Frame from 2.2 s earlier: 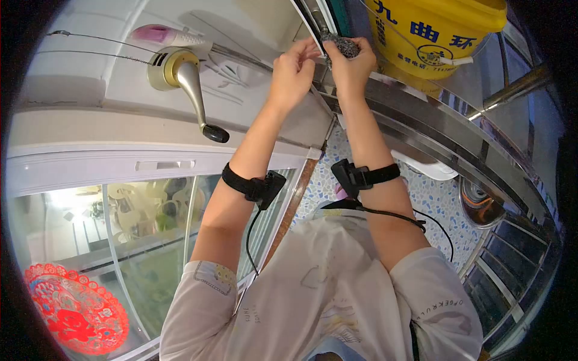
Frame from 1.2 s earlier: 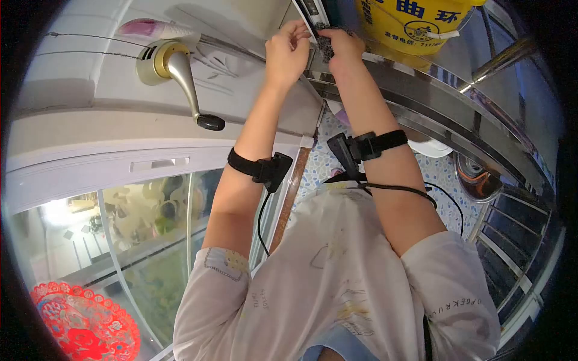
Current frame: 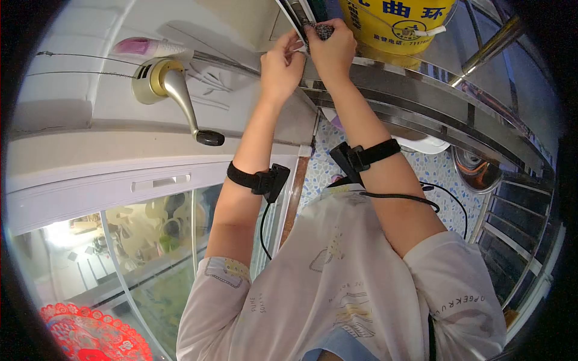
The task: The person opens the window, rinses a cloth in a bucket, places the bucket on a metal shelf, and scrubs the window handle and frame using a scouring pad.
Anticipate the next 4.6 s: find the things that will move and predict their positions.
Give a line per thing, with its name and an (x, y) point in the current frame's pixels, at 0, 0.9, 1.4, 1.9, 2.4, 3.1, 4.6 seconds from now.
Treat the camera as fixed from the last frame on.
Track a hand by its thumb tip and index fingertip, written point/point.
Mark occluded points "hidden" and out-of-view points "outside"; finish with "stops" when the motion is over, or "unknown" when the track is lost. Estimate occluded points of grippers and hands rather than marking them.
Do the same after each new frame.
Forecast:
steel wool scouring pad: (323, 32) (326, 34) (328, 45) (330, 42) (326, 43) (339, 50) (331, 42)
left hand: (296, 51)/(297, 27) (298, 52)/(295, 27) (298, 55)/(294, 29) (298, 59)/(295, 33) (299, 58)/(295, 31) (299, 76)/(292, 56) (351, 335)/(324, 316)
right hand: (307, 26)/(321, 24) (308, 28)/(318, 23) (311, 38)/(323, 37) (315, 35)/(329, 30) (311, 37)/(324, 34) (323, 47)/(335, 44) (310, 38)/(326, 37)

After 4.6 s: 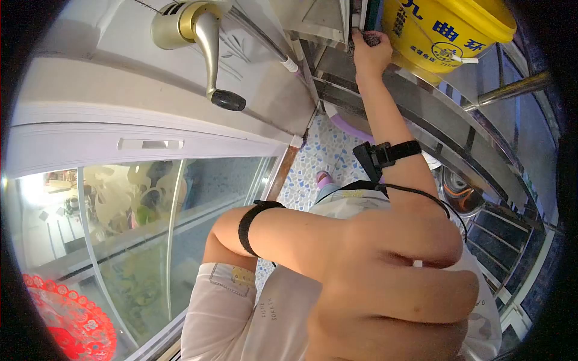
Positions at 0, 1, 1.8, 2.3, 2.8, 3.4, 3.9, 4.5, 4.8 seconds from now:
steel wool scouring pad: (370, 40) (450, 18) hidden hidden hidden hidden outside outside hidden
left hand: (441, 322)/(419, 309) (408, 197)/(445, 198) (438, 199)/(465, 201) (448, 201)/(471, 206) (468, 213)/(488, 215) (478, 217)/(495, 214) (513, 189)/(523, 181) unknown
right hand: (352, 30)/(366, 33) (434, 5)/outside (448, 5)/(449, 3) (446, 0)/outside (443, 7)/(438, 0) (436, 2)/outside outside outside unknown

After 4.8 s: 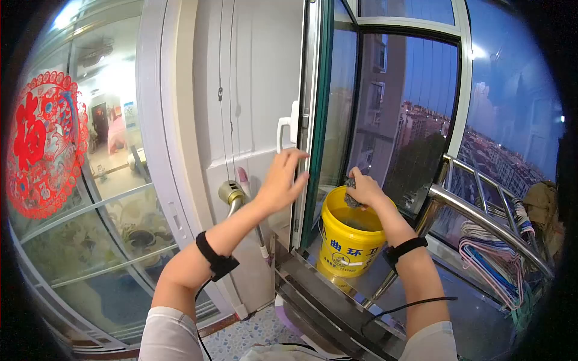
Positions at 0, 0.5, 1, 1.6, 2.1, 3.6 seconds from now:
steel wool scouring pad: (352, 192) (354, 75) (307, 16) outside outside (318, 59)
left hand: (306, 174)/(306, 155) (286, 107)/(285, 110) (296, 111)/(294, 119) (294, 112)/(293, 119) (294, 114)/(295, 120) (298, 112)/(298, 121)
right hand: (348, 188)/(352, 175) (347, 80)/(357, 63) (312, 19)/(306, 5) outside outside (320, 51)/(323, 42)

